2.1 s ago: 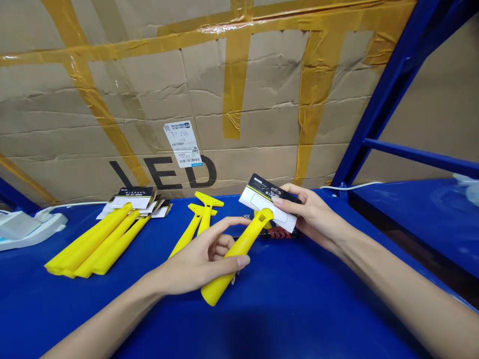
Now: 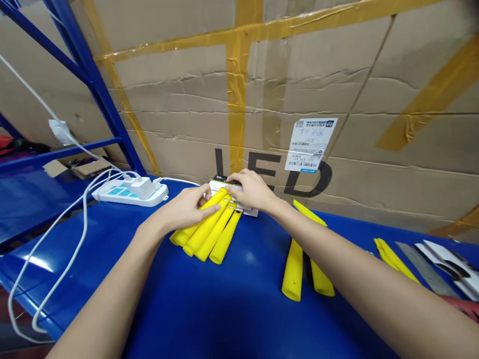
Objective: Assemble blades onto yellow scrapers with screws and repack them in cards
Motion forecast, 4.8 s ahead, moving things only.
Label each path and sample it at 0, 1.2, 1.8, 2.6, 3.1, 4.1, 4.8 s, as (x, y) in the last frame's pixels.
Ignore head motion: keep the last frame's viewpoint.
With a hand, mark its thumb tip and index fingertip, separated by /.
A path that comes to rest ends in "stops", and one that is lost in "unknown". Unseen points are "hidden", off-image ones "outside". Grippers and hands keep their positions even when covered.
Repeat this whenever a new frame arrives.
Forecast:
yellow scraper handle: (294, 265) (294, 265) (294, 260) (276, 227) (320, 228) (335, 249) (320, 233)
silver scraper blade: (419, 267) (419, 267) (419, 267) (419, 267) (419, 267) (443, 281) (382, 236)
left hand: (222, 205)/(208, 204) (263, 233)/(257, 229) (312, 250)/(303, 240) (286, 232)/(295, 222) (335, 238)/(348, 219) (367, 265)/(364, 250) (342, 248)/(341, 230)
right hand: (227, 186)/(226, 182) (269, 210)/(263, 208) (340, 223)/(331, 226) (322, 242)/(307, 229) (421, 250)/(409, 244) (434, 267)/(425, 263) (396, 241)/(407, 241)

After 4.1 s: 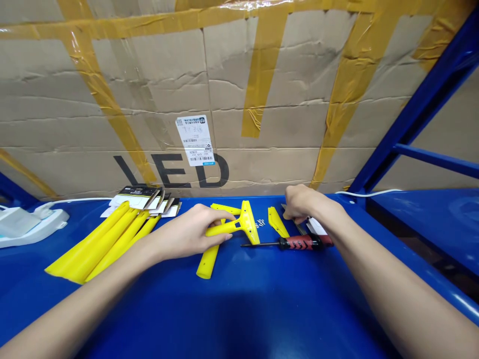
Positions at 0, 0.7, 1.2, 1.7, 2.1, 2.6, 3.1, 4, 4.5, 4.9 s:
yellow scraper handle: (223, 228) (212, 219) (211, 217) (210, 217) (208, 216) (210, 219) (210, 219) (210, 223) (214, 235) (221, 248)
silver scraper blade: (301, 226) (251, 208) (245, 212) (245, 213) (243, 216) (244, 215) (242, 214) (241, 219) (249, 228) (257, 238)
yellow plastic clamp plate: (277, 221) (277, 221) (277, 221) (277, 221) (277, 221) (277, 221) (277, 221) (276, 204) (268, 199) (297, 220)
left hand: (232, 235)/(239, 223) (218, 227)/(226, 212) (217, 226)/(227, 209) (218, 227)/(227, 211) (216, 225)/(225, 208) (216, 229)/(226, 213) (217, 228)/(224, 213) (218, 231)/(224, 217) (224, 245)/(228, 227) (230, 257)/(233, 239)
right hand: (291, 219)/(287, 219) (246, 210)/(253, 209) (236, 216)/(245, 202) (238, 211)/(234, 197) (236, 215)/(230, 195) (236, 215)/(232, 199) (250, 200)/(250, 193) (278, 209)/(272, 198) (267, 193)/(273, 197) (294, 211)/(308, 216)

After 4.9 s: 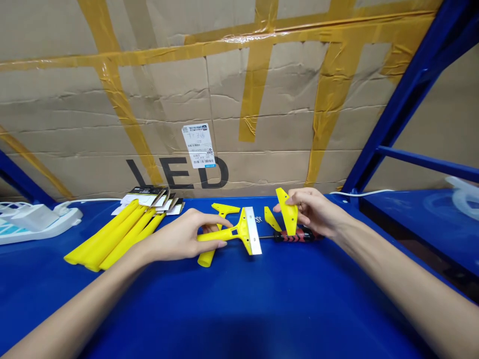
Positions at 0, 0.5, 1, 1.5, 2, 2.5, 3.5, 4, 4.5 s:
yellow scraper handle: (220, 235) (221, 239) (221, 236) (223, 235) (228, 226) (220, 215) (220, 215) (217, 214) (216, 212)
silver scraper blade: (253, 230) (254, 234) (255, 232) (262, 230) (263, 227) (249, 213) (248, 216) (244, 214) (242, 211)
yellow plastic clamp plate: (287, 211) (279, 207) (261, 218) (254, 224) (257, 215) (239, 204) (238, 207) (234, 204) (233, 199)
left hand: (228, 243)/(231, 230) (229, 246)/(234, 233) (229, 245)/(235, 232) (231, 243)/(236, 228) (230, 232)/(248, 226) (218, 221)/(235, 214) (220, 224)/(235, 216) (217, 222)/(232, 214) (216, 220)/(230, 213)
right hand: (284, 202)/(296, 207) (278, 205)/(279, 195) (257, 227)/(268, 217) (249, 231)/(256, 217) (250, 228)/(257, 210) (268, 217)/(263, 217) (266, 215)/(256, 212) (260, 203)/(253, 195) (265, 210)/(256, 209)

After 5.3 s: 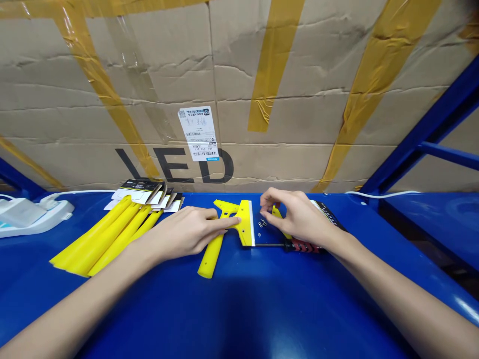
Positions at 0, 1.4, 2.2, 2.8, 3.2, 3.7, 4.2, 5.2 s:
yellow scraper handle: (222, 220) (216, 224) (217, 225) (215, 227) (215, 227) (216, 228) (216, 227) (226, 228)
silver scraper blade: (252, 223) (246, 226) (246, 219) (245, 215) (245, 214) (246, 220) (249, 223) (262, 223)
left hand: (222, 231)/(240, 223) (219, 234)/(233, 225) (222, 234)/(235, 226) (223, 232)/(235, 222) (222, 232)/(236, 221) (221, 234)/(236, 225) (221, 233)/(235, 223) (198, 233)/(254, 237)
right hand: (267, 213)/(262, 209) (267, 234)/(265, 236) (250, 231)/(247, 244) (247, 241)/(249, 245) (248, 242)/(247, 244) (257, 239)/(238, 238) (258, 218)/(254, 219) (249, 230)/(249, 205)

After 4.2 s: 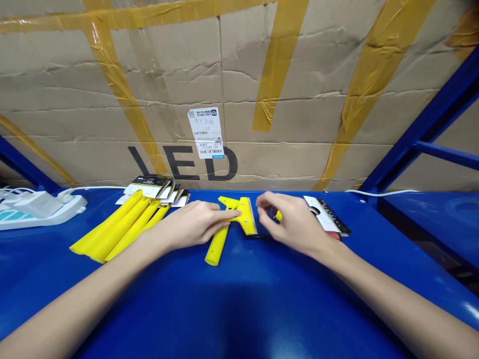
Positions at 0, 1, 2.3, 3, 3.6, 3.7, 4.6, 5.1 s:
yellow scraper handle: (222, 218) (232, 219) (232, 220) (210, 225) (212, 229) (212, 228) (214, 232) (213, 234)
silver scraper blade: (253, 215) (265, 214) (266, 215) (246, 190) (251, 193) (251, 192) (252, 189) (257, 190)
yellow plastic clamp plate: (246, 216) (258, 213) (258, 215) (242, 194) (247, 198) (247, 197) (248, 198) (253, 197)
small silver screw: hidden hidden hidden (270, 213) (266, 206) (262, 205) stops
left hand: (227, 223)/(240, 216) (206, 224)/(257, 227) (214, 227)/(255, 227) (235, 214)/(237, 193) (238, 219)/(240, 197) (238, 220)/(241, 197) (241, 222)/(244, 197) (241, 222)/(247, 194)
right hand: (261, 210)/(257, 210) (254, 218)/(253, 198) (254, 210)/(254, 200) (280, 214)/(272, 214) (271, 203)/(274, 200) (268, 204)/(271, 201) (268, 208)/(267, 215) (261, 207)/(260, 190)

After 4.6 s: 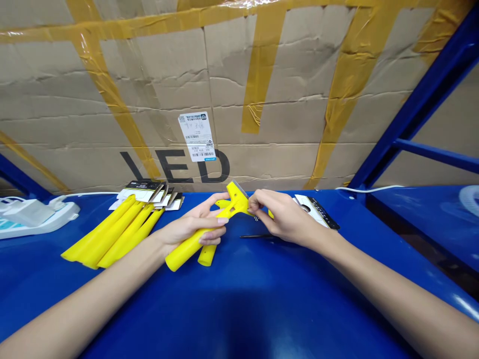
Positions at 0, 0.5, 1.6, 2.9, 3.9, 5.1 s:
yellow scraper handle: (205, 232) (204, 235) (201, 230) (205, 233) (211, 245) (207, 236)
silver scraper blade: (241, 189) (246, 190) (236, 191) (239, 194) (255, 205) (244, 193)
yellow plastic clamp plate: (238, 198) (242, 197) (232, 196) (236, 199) (249, 213) (240, 198)
red and black screwdriver: (284, 238) (284, 238) (284, 238) (284, 238) (284, 238) (313, 215)
small silver screw: (249, 208) (250, 208) (239, 203) (243, 207) (256, 224) (250, 207)
small silver screw: hidden hidden (258, 209) (260, 205) (246, 206) (236, 193)
left hand: (231, 222)/(234, 198) (230, 222)/(237, 194) (227, 216)/(230, 193) (231, 220)/(230, 198) (237, 234)/(242, 212) (235, 219)/(235, 197)
right hand: (257, 207)/(256, 214) (250, 207)/(250, 190) (267, 212)/(260, 211) (264, 207)/(257, 204) (247, 205)/(250, 193) (313, 220)/(303, 209)

